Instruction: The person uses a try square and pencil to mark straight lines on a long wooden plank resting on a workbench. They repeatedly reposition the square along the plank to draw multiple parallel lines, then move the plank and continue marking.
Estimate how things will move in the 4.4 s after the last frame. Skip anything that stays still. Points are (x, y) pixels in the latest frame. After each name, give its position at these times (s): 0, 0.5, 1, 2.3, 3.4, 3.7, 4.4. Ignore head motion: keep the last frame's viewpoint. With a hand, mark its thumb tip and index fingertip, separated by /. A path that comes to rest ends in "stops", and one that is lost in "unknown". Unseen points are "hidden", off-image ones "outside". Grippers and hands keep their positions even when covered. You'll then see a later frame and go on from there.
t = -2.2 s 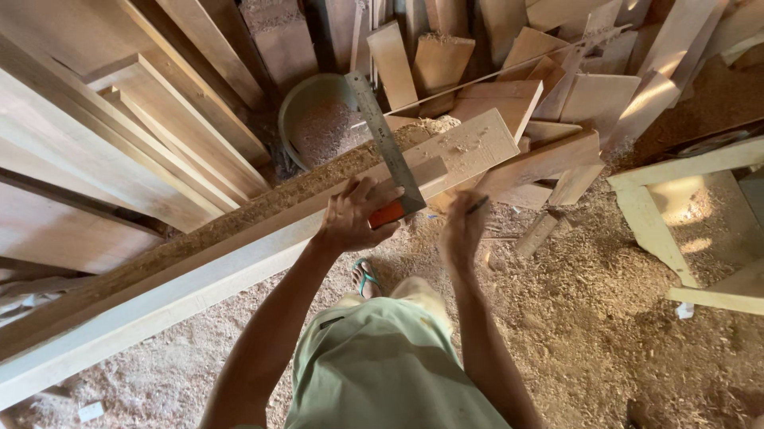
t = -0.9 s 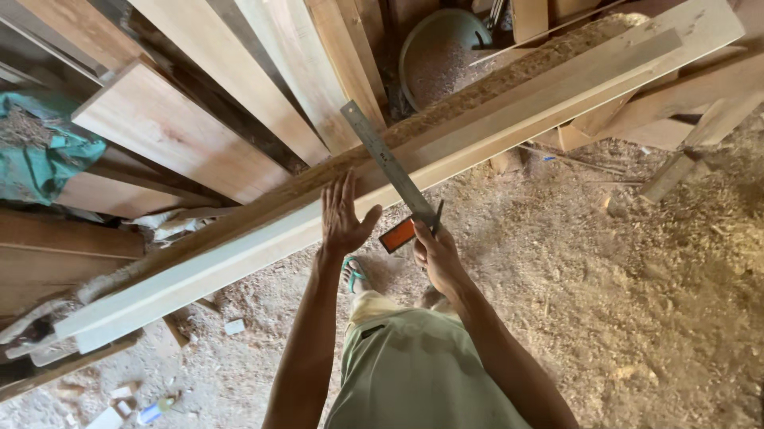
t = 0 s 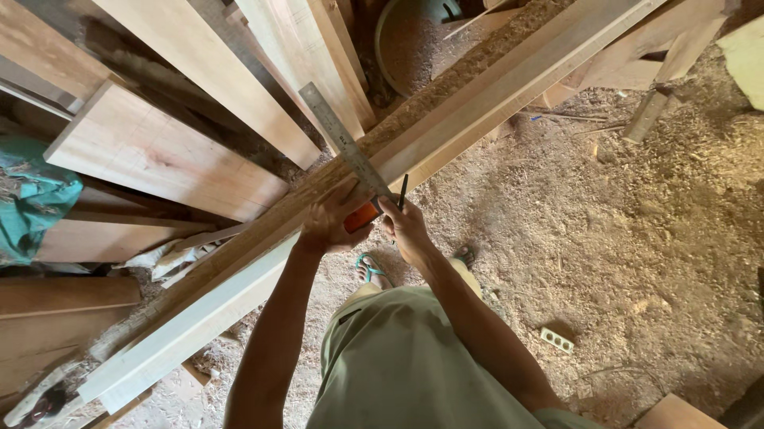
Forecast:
try square with orange handle: (356, 158) (355, 157) (354, 156) (393, 131) (393, 129) (392, 130) (358, 202)
black pencil: (402, 193) (401, 190) (423, 173) (440, 166) (482, 159) (451, 161) (402, 246)
left hand: (368, 228)/(371, 191) (370, 227)/(372, 190) (370, 226)/(370, 191) (407, 207)/(405, 166) (409, 205)/(406, 166) (408, 204)/(407, 164) (374, 274)/(363, 254)
right hand: (383, 199)/(380, 202) (383, 199)/(376, 199) (410, 178)/(401, 187) (420, 169)/(409, 176) (479, 144)/(458, 154) (438, 149)/(432, 154) (383, 253)/(383, 258)

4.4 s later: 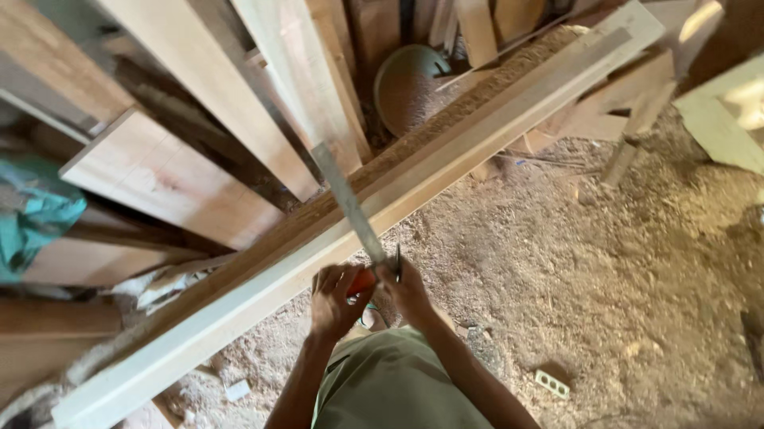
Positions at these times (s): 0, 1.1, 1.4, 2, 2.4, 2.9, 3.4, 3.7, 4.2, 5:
try square with orange handle: (357, 219) (211, 374) (127, 398) (86, 366) (81, 368) (82, 369) (77, 371) (75, 372) (88, 389) (79, 368)
black pencil: (398, 262) (275, 398) (188, 406) (91, 386) (109, 379) (105, 384) (106, 380) (66, 387) outside (102, 374)
left hand: (371, 288)/(360, 268) (262, 410)/(250, 390) (182, 410)/(178, 393) (115, 390)/(122, 380) (112, 389)/(120, 381) (111, 389)/(122, 379) (108, 390)/(117, 382) (105, 391)/(115, 383) (101, 392)/(120, 392) (106, 387)/(125, 386)
right hand: (379, 268)/(379, 274) (257, 419)/(256, 407) (180, 423)/(186, 416) (93, 395)/(98, 385) (113, 378)/(102, 372) (108, 382)/(97, 376) (105, 379)/(107, 371) (67, 384)/(83, 370) (0, 419)/(29, 399) (105, 368)/(114, 360)

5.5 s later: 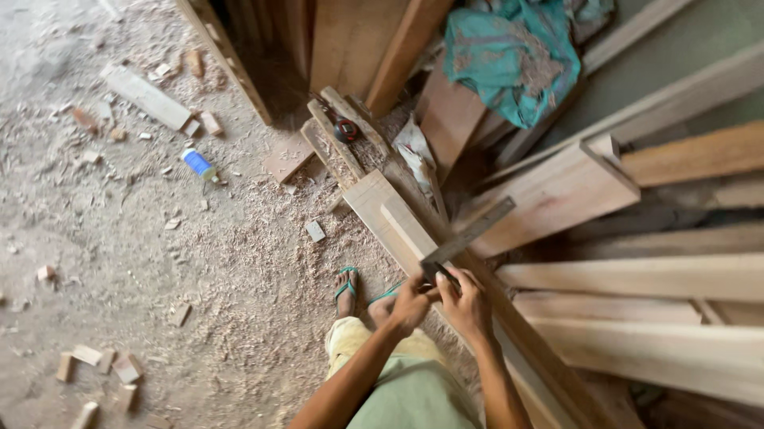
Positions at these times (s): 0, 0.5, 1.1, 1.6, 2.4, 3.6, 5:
try square with orange handle: (454, 245) (540, 317) outside outside outside (467, 311) (409, 243)
black pencil: (448, 275) (522, 330) outside outside outside (524, 325) (449, 256)
long wooden plank: (504, 346) (504, 346) (504, 346) outside (549, 409) (495, 387) (495, 387)
left hand: (442, 289)/(443, 274) (464, 346)/(484, 335) outside/(578, 407) outside (529, 421)/(563, 390) (503, 314)/(505, 322) (464, 244)/(466, 230)
right hand: (442, 279)/(450, 269) (488, 334)/(490, 330) outside outside outside (521, 334)/(513, 331) (444, 272)/(452, 251)

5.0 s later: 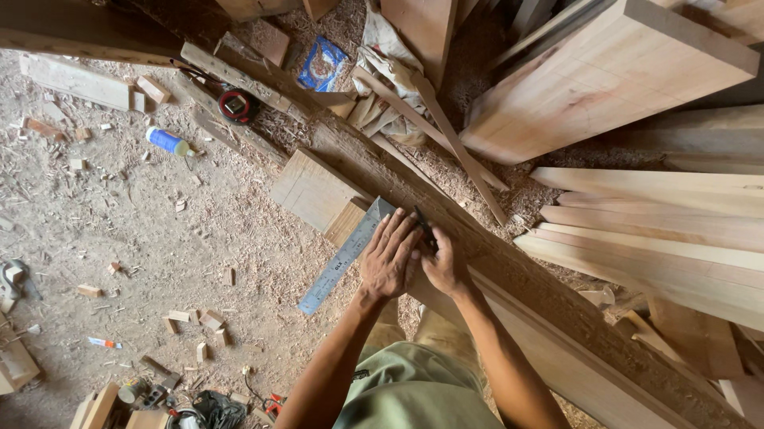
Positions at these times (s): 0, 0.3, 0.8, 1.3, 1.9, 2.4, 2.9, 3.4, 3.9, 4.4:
try square with orange handle: (356, 242) (356, 242) (355, 243) (345, 252) (366, 226) (350, 243) (349, 247) (487, 257) (518, 350) outside
black pencil: (425, 228) (426, 228) (429, 227) (399, 218) (311, 286) (369, 289) (428, 292) (489, 295) hidden hidden
left hand: (416, 247)/(417, 224) (415, 246)/(416, 224) (416, 247)/(416, 225) (399, 220)/(387, 211) (393, 226)/(390, 219) (407, 247)/(413, 227) (438, 235)/(430, 216) (476, 260)/(492, 233) (498, 339)/(497, 310) outside/(601, 422)
right hand: (420, 249)/(428, 220) (420, 248)/(422, 223) (421, 247)/(421, 230) (373, 226)/(375, 230) (312, 264)/(315, 262) (301, 282)/(310, 280) (491, 235)/(484, 241) (467, 297)/(483, 295) (501, 392)/(512, 390) outside

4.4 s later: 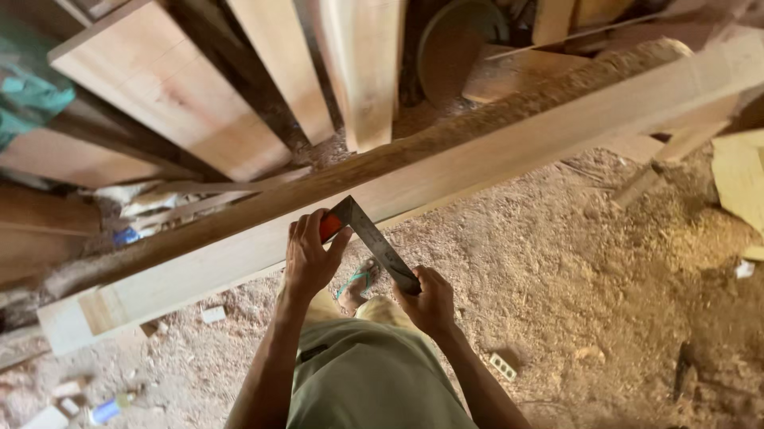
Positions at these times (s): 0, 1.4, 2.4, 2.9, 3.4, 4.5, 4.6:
try square with orange handle: (371, 236) (432, 167) (441, 165) (443, 170) (462, 162) (467, 150) (468, 150)
black pencil: hidden (506, 184) (487, 202) (492, 111) (515, 157) (512, 194) (534, 197)
left hand: (348, 231)/(328, 213) (415, 153)/(401, 131) (420, 149)/(408, 131) (422, 150)/(410, 133) (443, 147)/(433, 128) (447, 136)/(437, 117) (448, 133)/(438, 116)
right hand: (398, 282)/(408, 280) (498, 178)/(490, 187) (473, 190)/(467, 198) (479, 97)/(471, 99) (504, 147)/(495, 145) (494, 179)/(490, 186) (484, 154)/(484, 160)

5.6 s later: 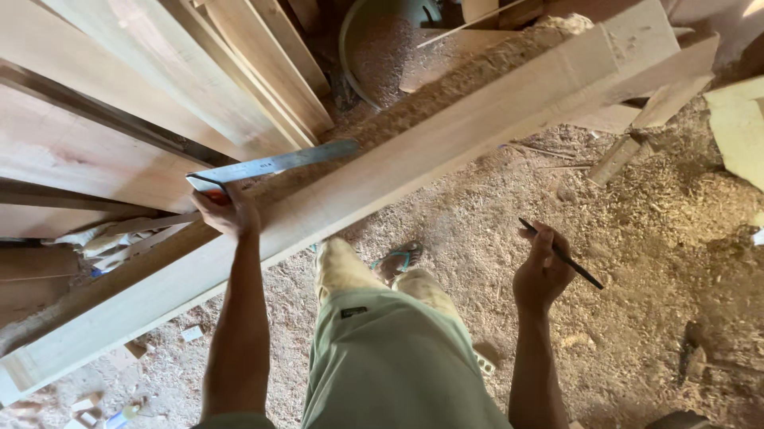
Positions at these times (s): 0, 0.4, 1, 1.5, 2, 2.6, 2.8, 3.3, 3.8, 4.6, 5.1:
try square with orange handle: (257, 168) (367, 161) (528, 94) (577, 61) (595, 28) (594, 32) (595, 31) (594, 33) (601, 37) (595, 69) (617, 131)
black pencil: (561, 254) (588, 271) (676, 175) (669, 64) (655, 27) (658, 28) (652, 36) (647, 31) (667, 70) (708, 120) (688, 159)
left hand: (222, 175)/(218, 194) (334, 161)/(317, 163) (493, 74)/(480, 54) (546, 47)/(527, 26) (565, 25)/(546, 6) (564, 28)/(547, 9) (565, 27)/(547, 8) (565, 29)/(548, 10) (569, 25)/(548, 8) (562, 42)/(542, 25) (597, 104)/(578, 103)
right hand: (550, 232)/(537, 225) (575, 249)/(559, 246) (659, 154)/(647, 151) (645, 50)/(634, 49) (630, 17)/(620, 17) (632, 17)/(622, 21) (623, 27)/(618, 29) (622, 20)/(616, 22) (641, 57)/(631, 68) (688, 106)/(666, 125) (693, 162)/(688, 157)

